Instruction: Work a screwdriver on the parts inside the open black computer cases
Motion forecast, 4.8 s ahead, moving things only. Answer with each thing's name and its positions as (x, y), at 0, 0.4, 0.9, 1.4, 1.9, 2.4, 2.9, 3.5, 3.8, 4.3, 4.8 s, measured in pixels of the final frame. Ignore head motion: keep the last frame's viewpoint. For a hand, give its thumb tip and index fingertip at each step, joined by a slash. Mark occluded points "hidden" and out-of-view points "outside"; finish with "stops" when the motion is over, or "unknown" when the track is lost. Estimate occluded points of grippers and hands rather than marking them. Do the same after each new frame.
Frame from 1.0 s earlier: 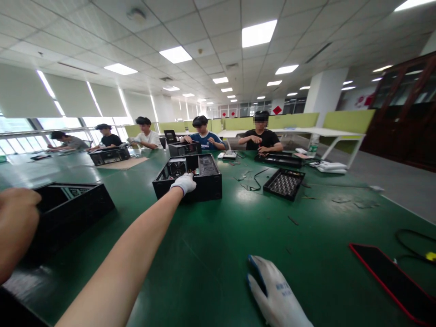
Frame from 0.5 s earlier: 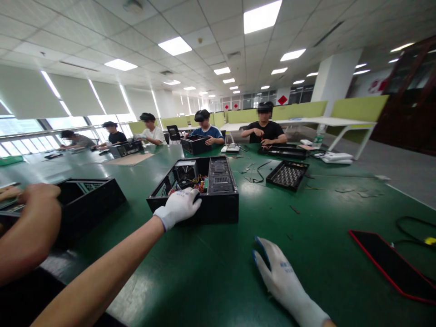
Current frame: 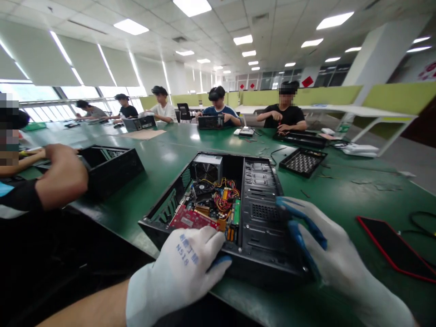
black computer case with red graphics card: (221, 211) (229, 238) (228, 243) (228, 243) (224, 243) (223, 242) (222, 243) (221, 243) (222, 243) (222, 245) (235, 246)
square black CPU fan: (203, 189) (203, 189) (203, 189) (203, 189) (203, 189) (203, 189) (203, 189) (199, 209) (231, 197) (235, 192) (236, 190)
bundle of colored power cables: (225, 195) (225, 195) (225, 195) (225, 195) (223, 219) (238, 200) (244, 206) (248, 208) stops
left hand: (225, 260)/(219, 248) (244, 326)/(232, 309) (224, 317)/(211, 302) outside/(211, 311) (223, 326)/(209, 304) outside/(210, 303) outside/(210, 301) outside/(212, 297) outside/(213, 300) (218, 325)/(215, 293) (214, 244)/(214, 238)
right hand: (289, 222)/(278, 203) (248, 247)/(242, 238) (250, 250)/(247, 245) (237, 245)/(246, 240) (229, 233)/(225, 222) (245, 202)/(243, 200) (233, 202)/(235, 196) (212, 220)/(208, 202) (237, 208)/(237, 192) (232, 196)/(237, 188) (259, 205)/(257, 193)

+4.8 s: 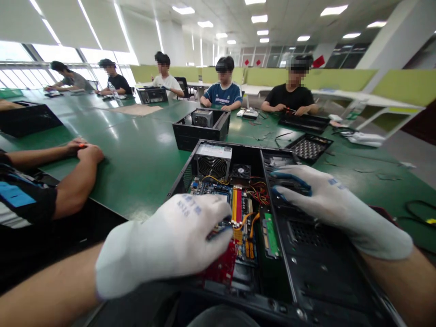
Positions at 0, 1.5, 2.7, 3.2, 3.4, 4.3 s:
black computer case with red graphics card: (245, 227) (251, 219) (251, 219) (251, 219) (251, 219) (236, 214)
left hand: (227, 226)/(224, 220) (222, 205)/(224, 195) (221, 204)/(224, 196) (222, 206)/(224, 196) (222, 207)/(224, 197) (238, 196)/(226, 202)
right hand: (274, 187)/(270, 175) (278, 200)/(270, 185) (277, 202)/(270, 187) (277, 203)/(270, 187) (277, 202)/(270, 187) (313, 215)/(299, 190)

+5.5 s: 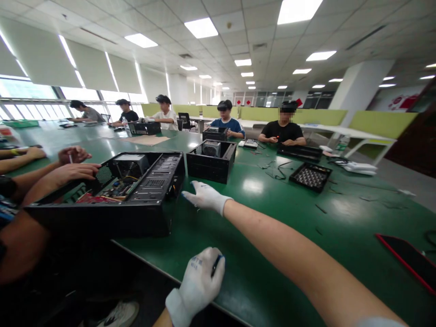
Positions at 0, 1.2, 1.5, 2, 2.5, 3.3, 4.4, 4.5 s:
black computer case with dark motherboard: (212, 160) (214, 168) (229, 197) (277, 247) (287, 253) (287, 257) stops
round dark blue CPU fan: hidden hidden (276, 229) (276, 229) (276, 229) (263, 226) (288, 225) (286, 223)
left hand: (222, 257)/(223, 262) (217, 254)/(219, 255) (217, 253)/(218, 255) (260, 303)/(266, 294) (283, 293)/(274, 302) (283, 291)/(277, 301) (282, 290)/(279, 298) (282, 289)/(278, 297)
right hand: (185, 193)/(189, 186) (221, 172)/(224, 167) (245, 212)/(253, 209) outside/(343, 321) outside/(358, 323) (277, 242)/(272, 238) (296, 231)/(293, 229) (293, 224)/(290, 223)

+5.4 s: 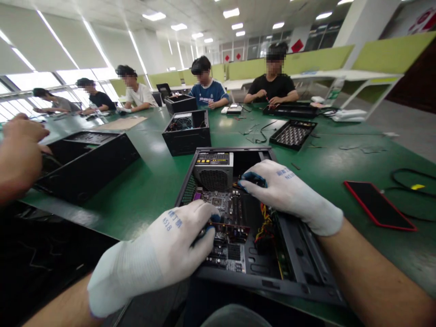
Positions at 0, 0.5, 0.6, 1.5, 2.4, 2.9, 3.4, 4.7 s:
left hand: (211, 227)/(217, 220) (217, 208)/(224, 198) (217, 207)/(225, 198) (220, 205)/(222, 198) (220, 206)/(222, 199) (219, 207)/(222, 200) (217, 211)/(223, 199) (214, 210)/(221, 199)

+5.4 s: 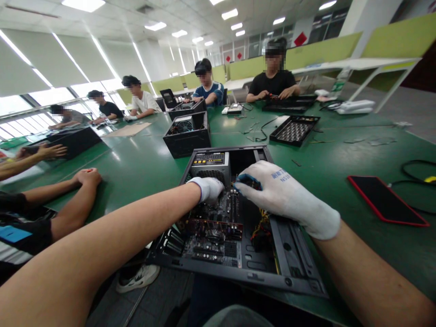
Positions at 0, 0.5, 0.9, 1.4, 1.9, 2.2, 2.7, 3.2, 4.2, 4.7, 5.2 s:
black computer case with dark motherboard: (230, 216) (230, 216) (230, 216) (228, 215) (184, 195) (137, 190) (90, 171) stops
black computer case with green motherboard: (187, 134) (187, 134) (187, 134) (187, 134) (187, 134) (187, 134) (186, 136) (188, 140) (216, 216) (221, 222) (222, 222)
round turquoise CPU fan: hidden hidden hidden hidden hidden hidden hidden (180, 137) (180, 137) (222, 198) (250, 188)
left hand: (215, 208)/(220, 195) (215, 208)/(219, 197) (214, 211)/(222, 198) (232, 192)/(227, 192) (173, 245)/(174, 254) (175, 241)/(183, 237) (174, 222)/(177, 225) (177, 222)/(178, 226) (193, 262)/(185, 269) (195, 263)/(186, 272) (194, 263)/(185, 272)
right hand: (235, 185)/(240, 182) (235, 185)/(239, 181) (235, 184)/(239, 182) (269, 185)/(276, 165) (197, 178)/(219, 162) (144, 166)/(161, 156) (184, 143)/(185, 136) (190, 144)/(193, 138) (234, 279)/(243, 274) (223, 220)/(226, 214) (236, 210)/(243, 207)

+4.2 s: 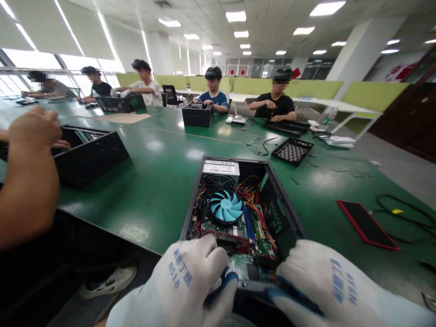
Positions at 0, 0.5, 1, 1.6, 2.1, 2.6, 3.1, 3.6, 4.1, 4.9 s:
black computer case with green motherboard: (238, 223) (245, 229) (246, 229) (249, 228) (248, 227) (248, 227) (250, 230) stops
round turquoise CPU fan: (225, 205) (226, 207) (253, 201) (252, 193) (252, 189) (252, 182) (260, 190) (263, 186) stops
left hand: (229, 267)/(221, 274) (230, 269)/(220, 277) (230, 269)/(221, 278) (229, 267)/(222, 278) (229, 267)/(224, 272) (228, 267)/(225, 270) (240, 253)/(230, 255) (229, 220)/(232, 208) (224, 216)/(228, 207) (228, 217)/(230, 209)
right hand: (275, 288)/(275, 283) (237, 227)/(240, 221) (252, 218)/(258, 217) (251, 193)/(254, 190) (252, 181)/(255, 177) (250, 183)/(254, 177) (254, 193)/(256, 185) (257, 189)/(257, 184) stops

